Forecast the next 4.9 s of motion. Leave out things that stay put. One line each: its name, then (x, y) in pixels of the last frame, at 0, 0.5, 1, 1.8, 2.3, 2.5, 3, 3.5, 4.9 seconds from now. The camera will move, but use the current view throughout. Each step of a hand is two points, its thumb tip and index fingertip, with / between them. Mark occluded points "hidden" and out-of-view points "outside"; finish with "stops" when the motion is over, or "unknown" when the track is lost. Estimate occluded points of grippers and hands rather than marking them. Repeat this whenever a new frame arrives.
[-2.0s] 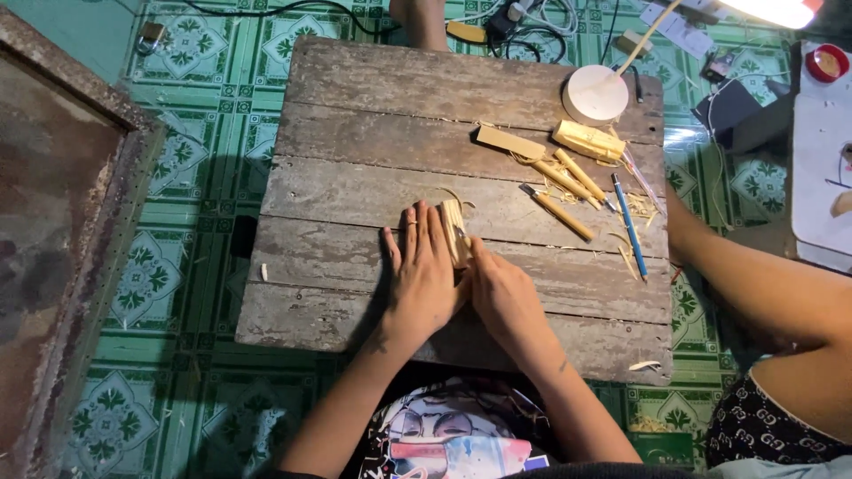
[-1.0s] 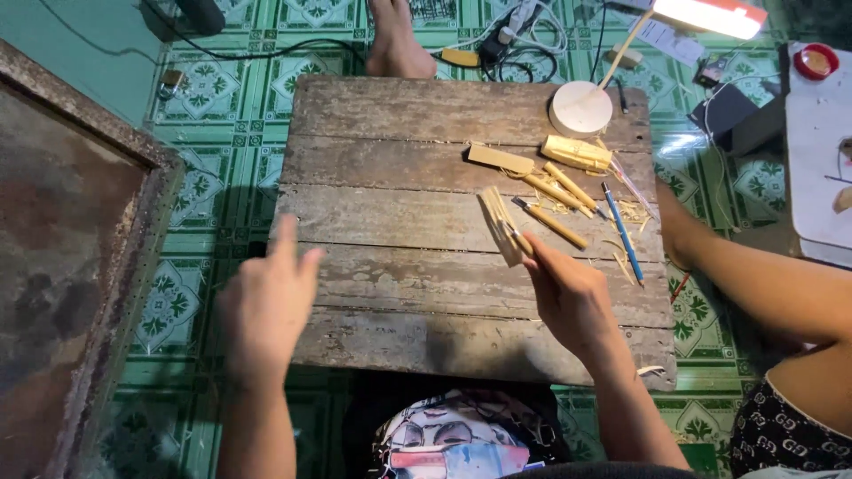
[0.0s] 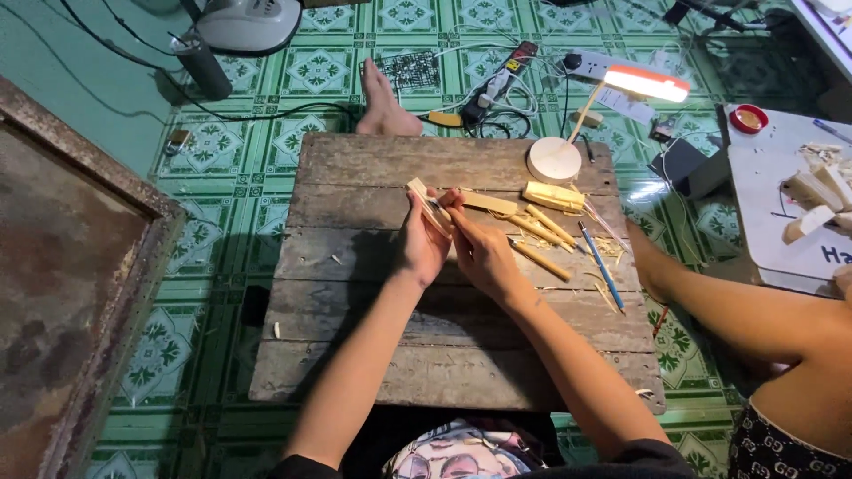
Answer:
left hand: (406, 191)/(431, 192) (407, 191)/(434, 192) (408, 190)/(433, 193) (407, 193)/(435, 195) (447, 201)/(433, 188) (452, 203)/(435, 194) (449, 207)/(433, 197) (450, 207)/(433, 195) (431, 194)/(454, 194)

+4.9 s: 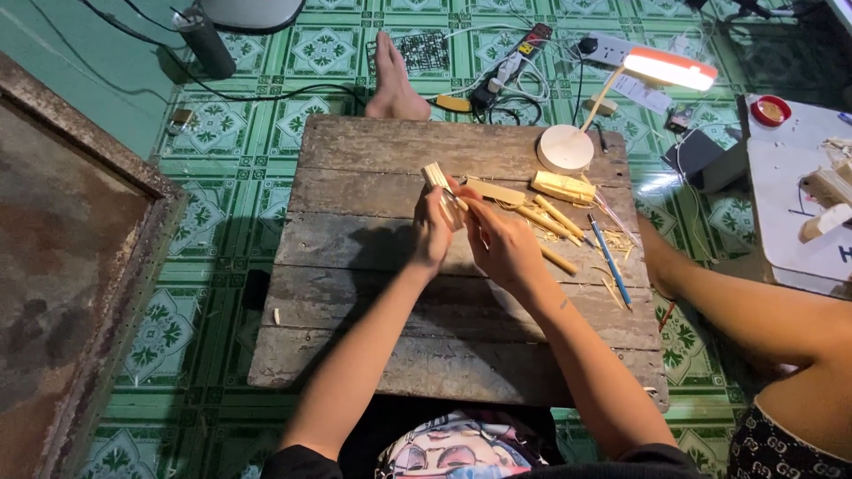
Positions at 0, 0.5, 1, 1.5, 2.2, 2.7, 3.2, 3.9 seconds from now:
small grooved wood block: (441, 190) (421, 183) (433, 183) (469, 240) (467, 254) stops
wood-handled carving chisel: (462, 204) (466, 202) (477, 189) (502, 178) (490, 261) (480, 262) stops
left hand: (435, 181)/(459, 181) (449, 181)/(437, 174) (440, 183)/(432, 162) (479, 232)/(464, 212) (473, 309)/(470, 257) (480, 315)/(478, 280) (481, 312)/(481, 289) (476, 319)/(476, 280)
right hand: (471, 222)/(463, 205) (473, 217)/(467, 198) (485, 211)/(478, 179) (508, 200)/(499, 173) (496, 278)/(489, 264) (487, 283)/(482, 263) (493, 275)/(481, 257) (484, 275)/(476, 259)

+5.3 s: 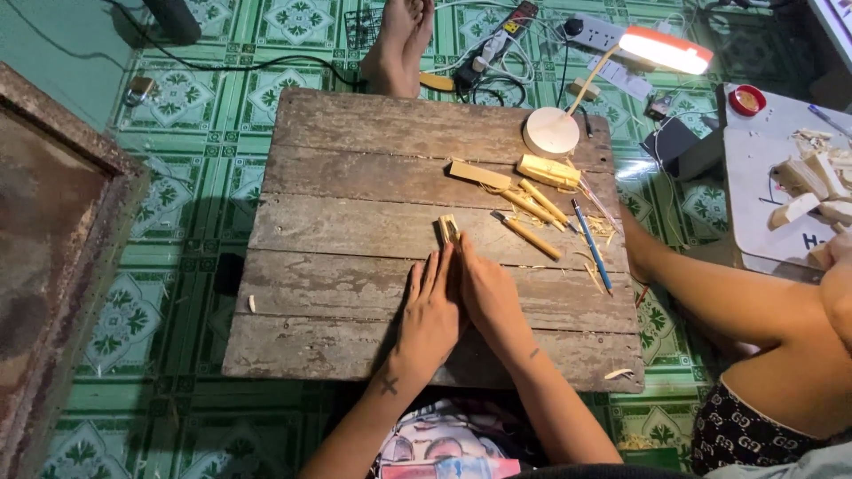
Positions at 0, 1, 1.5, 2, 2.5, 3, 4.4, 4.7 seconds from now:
wood-handled carving chisel: (458, 238) (461, 249) (459, 248) (454, 234) (467, 264) (465, 244) (464, 252) (456, 260)
left hand: (445, 303)/(453, 252) (444, 297)/(456, 249) (445, 302)/(450, 245) (444, 306)/(452, 270) (461, 291)/(453, 248) (456, 287)/(460, 244) (453, 285)/(455, 261) (450, 271)/(453, 264)
right hand: (466, 279)/(464, 232) (473, 292)/(469, 246) (472, 283)/(466, 240) (465, 267)/(456, 223) (475, 293)/(473, 246) (478, 280)/(469, 238) (467, 264)/(458, 228) (458, 283)/(452, 254)

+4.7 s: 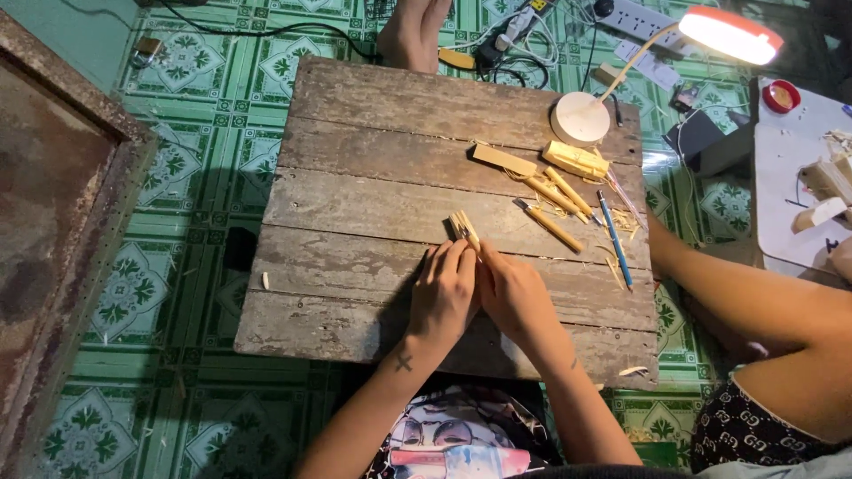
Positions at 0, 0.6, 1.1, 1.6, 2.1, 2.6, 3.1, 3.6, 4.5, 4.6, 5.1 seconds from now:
left hand: (470, 259)/(473, 252) (468, 284)/(472, 267) (464, 305)/(472, 263) (469, 307)/(473, 264) (464, 310)/(468, 290) (462, 305)/(466, 292) (469, 303)/(474, 274) (473, 292)/(482, 258) (471, 296)/(480, 265) stops
right hand: (477, 272)/(473, 242) (484, 281)/(484, 239) (489, 287)/(487, 237) (487, 283)/(480, 239) (483, 278)/(479, 238) (479, 264)/(474, 224) (485, 277)/(480, 238) (500, 282)/(494, 248) stops

